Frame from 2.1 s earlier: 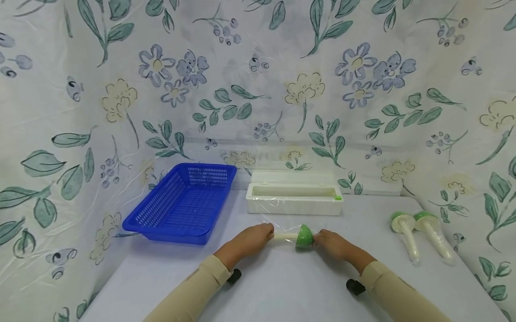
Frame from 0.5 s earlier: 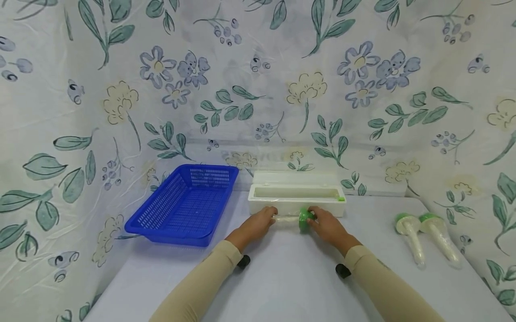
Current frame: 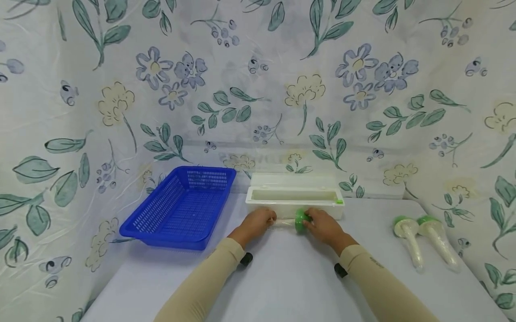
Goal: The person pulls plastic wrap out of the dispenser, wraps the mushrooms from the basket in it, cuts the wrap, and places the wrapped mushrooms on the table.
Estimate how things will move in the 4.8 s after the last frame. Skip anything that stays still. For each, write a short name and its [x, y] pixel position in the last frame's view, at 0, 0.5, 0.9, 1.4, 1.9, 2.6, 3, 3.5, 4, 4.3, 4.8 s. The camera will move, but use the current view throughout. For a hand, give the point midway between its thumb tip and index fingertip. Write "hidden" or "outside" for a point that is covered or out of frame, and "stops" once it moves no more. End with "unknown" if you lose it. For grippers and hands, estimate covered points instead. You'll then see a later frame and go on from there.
sheet of clear plastic wrap: [288, 218] [289, 221] [316, 222] [325, 222] stops
small green slide cutter: [339, 202] [339, 202] [339, 202] [339, 202] [339, 202] [341, 205] [341, 205] [339, 204] [336, 202] [334, 202] [314, 200]
left hand: [261, 220] [261, 220] [262, 215] [285, 201] [312, 200] [325, 201] [323, 201] [320, 202] [318, 201] [316, 200] [298, 201]
right hand: [290, 216] [290, 214] [313, 211] [321, 202] stops

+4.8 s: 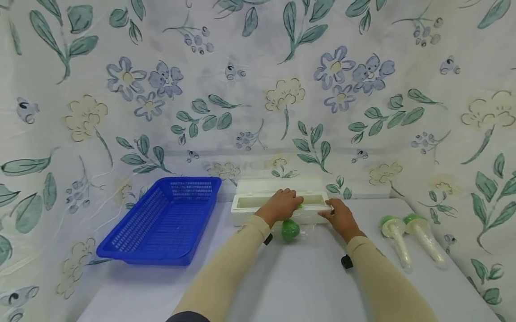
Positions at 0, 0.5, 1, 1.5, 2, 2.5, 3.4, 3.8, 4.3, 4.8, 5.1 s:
green-capped mushroom with white stem: [288, 230] [288, 230] [288, 230] [288, 230] [288, 230] [288, 230] [279, 234] [280, 232] [278, 232] [275, 232] [280, 233]
sheet of clear plastic wrap: [306, 232] [306, 232] [306, 232] [306, 232] [279, 226] [270, 235] [277, 236] [276, 234] [274, 234] [272, 234] [277, 235]
small green slide cutter: [300, 205] [264, 206] [235, 208] hidden hidden hidden [235, 208] stops
left hand: [285, 206] [250, 208] [222, 207] [231, 207] [232, 213] [238, 215] [257, 242] [259, 231] stops
right hand: [309, 206] [309, 206] [309, 206] [308, 207] [299, 211] [282, 222] [276, 220] [274, 222] [271, 228] [268, 221] [274, 225]

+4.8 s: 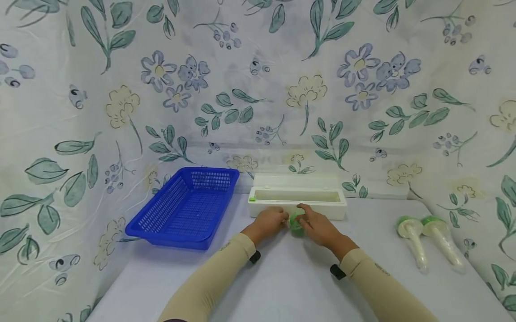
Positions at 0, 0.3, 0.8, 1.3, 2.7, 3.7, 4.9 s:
green-capped mushroom with white stem: [294, 222] [298, 223] [304, 222] [305, 221] [301, 220] [297, 217] [297, 219]
sheet of clear plastic wrap: [294, 221] [298, 223] [304, 222] [306, 221] [302, 220] [297, 217] [295, 219]
left hand: [273, 222] [275, 220] [282, 220] [283, 216] [278, 213] [271, 211] [268, 214]
right hand: [285, 213] [290, 218] [301, 221] [303, 216] [292, 214] [285, 211] [284, 215]

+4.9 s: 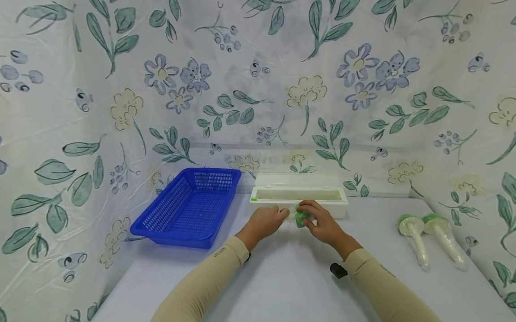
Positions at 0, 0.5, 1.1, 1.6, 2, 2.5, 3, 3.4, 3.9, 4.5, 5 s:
right hand: [286, 214] [284, 215] [285, 215] [281, 216] [280, 216] [281, 214] [286, 215] [280, 220] [280, 225] [282, 226] [286, 230]

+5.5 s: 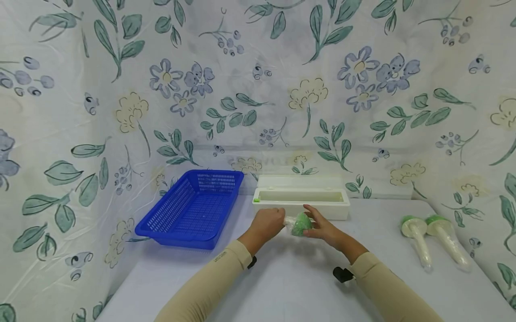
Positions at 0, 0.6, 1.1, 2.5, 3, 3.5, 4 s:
green-capped mushroom with white stem: [298, 224] [306, 234] [304, 224] [306, 214] [317, 220] [326, 218] [360, 226]
sheet of clear plastic wrap: [298, 224] [304, 233] [303, 224] [306, 214] [317, 220] [326, 218] [360, 226]
left hand: [270, 218] [281, 229] [275, 222] [276, 223] [290, 230] [274, 226] [246, 227]
right hand: [287, 215] [292, 220] [292, 216] [302, 221] [293, 224] [309, 225] [342, 232]

